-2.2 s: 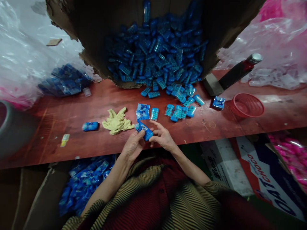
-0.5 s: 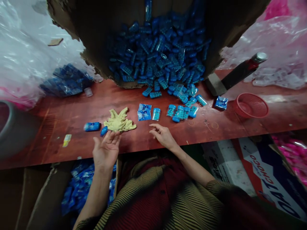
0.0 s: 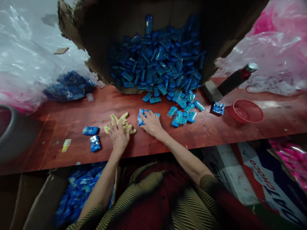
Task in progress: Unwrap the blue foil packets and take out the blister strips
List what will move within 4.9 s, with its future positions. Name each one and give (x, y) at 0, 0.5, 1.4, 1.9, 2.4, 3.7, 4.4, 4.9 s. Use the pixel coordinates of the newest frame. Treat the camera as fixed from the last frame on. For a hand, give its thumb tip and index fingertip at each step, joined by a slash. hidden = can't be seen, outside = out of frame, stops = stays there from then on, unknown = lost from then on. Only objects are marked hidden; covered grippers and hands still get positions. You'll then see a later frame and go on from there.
teal blister pack: (157, 116) (157, 116) (157, 116) (157, 116) (157, 116) (157, 116) (157, 117) (156, 124)
blue foil wrapper: hidden hidden hidden (144, 123) (143, 131) stops
left hand: (130, 128)/(124, 121) (128, 118)/(126, 121) (124, 131)/(122, 123) (136, 134)/(134, 128) (145, 129)/(143, 129) (145, 128)/(145, 129) (141, 130)/(143, 135) (142, 131)/(144, 135)
right hand: (141, 126)/(140, 115) (147, 121)/(146, 114) (130, 130)/(128, 130) (147, 125)/(147, 126) (146, 128)/(146, 124) (146, 127)/(148, 133) (156, 119)/(156, 113) (158, 125)/(156, 116)

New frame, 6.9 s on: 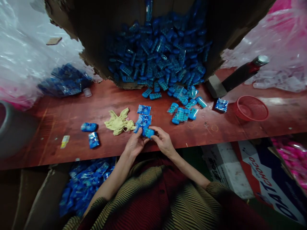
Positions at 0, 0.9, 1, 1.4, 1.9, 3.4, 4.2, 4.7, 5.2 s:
teal blister pack: (149, 133) (152, 138) (151, 138) (152, 138) (153, 137) (151, 135) (99, 131) (99, 122) (99, 122)
blue foil wrapper: (141, 128) (147, 131) (147, 131) (149, 131) (149, 131) (149, 134) (99, 131) (99, 122) (99, 122)
left hand: (142, 128)/(144, 127) (151, 132)/(154, 130) (151, 133)/(154, 130) (151, 134)/(155, 130) (153, 133)/(155, 132) (155, 134)/(157, 132) (89, 132)/(105, 128) (127, 129)/(125, 122) (126, 128)/(126, 119)
right hand: (150, 136)/(149, 128) (153, 147)/(150, 119) (153, 148)/(149, 119) (152, 150)/(149, 119) (153, 148)/(148, 119) (155, 142)/(149, 122) (146, 134)/(145, 125) (129, 126)/(126, 126) (147, 123)/(147, 124)

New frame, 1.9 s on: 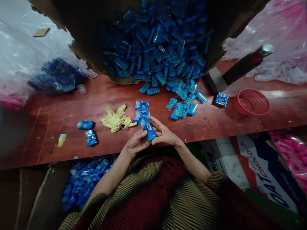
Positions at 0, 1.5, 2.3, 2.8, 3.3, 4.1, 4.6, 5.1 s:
teal blister pack: (151, 134) (149, 132) (96, 128) (95, 120) stops
blue foil wrapper: (147, 128) (147, 131) (96, 128) (95, 120) stops
blue foil wrapper: hidden hidden hidden hidden (142, 116) (140, 127) (143, 125) (144, 121)
left hand: (150, 130)/(153, 129) (152, 131)/(155, 129) (84, 131)/(101, 126) (125, 126)/(123, 119) (123, 125)/(123, 116) (143, 126)/(142, 129) (148, 122)/(145, 122) (147, 121)/(145, 123)
right hand: (151, 145)/(146, 115) (153, 139)/(147, 119) (144, 131)/(143, 122) (127, 123)/(124, 123) (145, 119)/(146, 121) (144, 125)/(145, 127) (147, 120)/(148, 125) (147, 121)/(150, 127)

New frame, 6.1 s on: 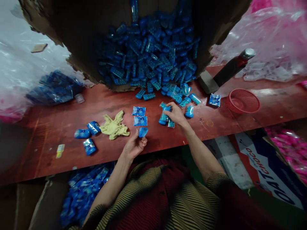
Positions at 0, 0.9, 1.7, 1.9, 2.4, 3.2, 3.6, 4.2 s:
blue foil wrapper: (143, 132) (141, 133) (138, 133) (137, 132) (137, 133) (136, 132) stops
teal blister pack: (166, 110) (154, 128) (154, 130) (153, 130) (152, 131) stops
left hand: (140, 130)/(141, 134) (135, 127)/(139, 133) (132, 128)/(135, 134) (131, 129)/(134, 134) (132, 129)/(134, 133) (130, 130)/(131, 132) stops
right hand: (164, 111)/(165, 107) (157, 128)/(154, 123) (154, 132)/(155, 124) (154, 132)/(155, 125) (153, 133)/(154, 126) (152, 133)/(154, 128) stops

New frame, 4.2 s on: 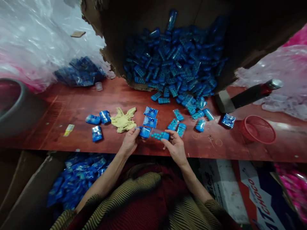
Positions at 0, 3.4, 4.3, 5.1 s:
teal blister pack: (160, 135) hidden (174, 125) (159, 131)

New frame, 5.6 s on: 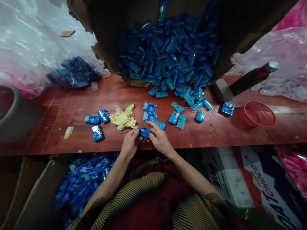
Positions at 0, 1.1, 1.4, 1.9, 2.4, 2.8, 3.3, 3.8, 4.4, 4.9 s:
teal blister pack: (160, 126) (156, 135) (157, 135) (156, 136) (152, 135) (150, 137) (150, 137) (152, 141) (152, 138) (145, 134)
left hand: (141, 130)/(140, 135) (137, 130)/(137, 134) (137, 132)/(137, 136) (136, 132)/(135, 136) (143, 130)/(143, 132) (146, 130)/(147, 132) (148, 131)/(150, 132) (152, 139)/(155, 136) (154, 139)/(158, 137) (143, 131)/(149, 131)
right hand: (149, 132)/(146, 122) (155, 139)/(151, 133) (155, 139)/(151, 132) (153, 140)/(150, 133) (150, 141)/(146, 134) (151, 141)/(152, 130) (150, 142)/(152, 130) (149, 151)/(153, 123) (151, 148)/(153, 123) (150, 144)/(151, 125)

